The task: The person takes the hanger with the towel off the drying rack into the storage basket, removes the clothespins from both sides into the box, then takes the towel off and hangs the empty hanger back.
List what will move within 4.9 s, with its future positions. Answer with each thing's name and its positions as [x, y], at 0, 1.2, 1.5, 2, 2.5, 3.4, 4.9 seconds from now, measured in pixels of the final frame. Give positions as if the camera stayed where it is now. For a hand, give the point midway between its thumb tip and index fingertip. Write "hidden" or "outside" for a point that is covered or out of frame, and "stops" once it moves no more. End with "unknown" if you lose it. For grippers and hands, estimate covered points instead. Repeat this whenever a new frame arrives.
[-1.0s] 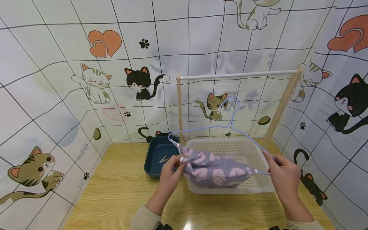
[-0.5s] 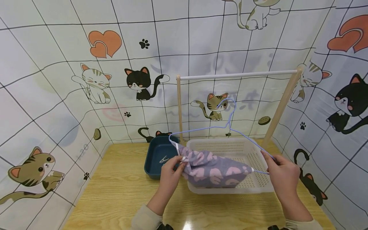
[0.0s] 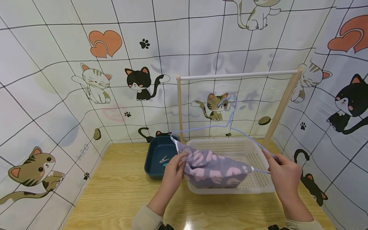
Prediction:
purple patterned towel: [214, 169] [214, 165] [215, 164] [219, 158] [224, 158] [214, 173] [215, 173]
light blue wire hanger: [230, 127] [235, 124] [237, 122] [244, 118] [254, 110] [247, 110] [238, 101]
left hand: [190, 159] [202, 172] [203, 171] [205, 170] [202, 164] [199, 159] [187, 163]
right hand: [268, 155] [274, 153] [275, 153] [279, 152] [284, 150] [279, 148] [267, 130]

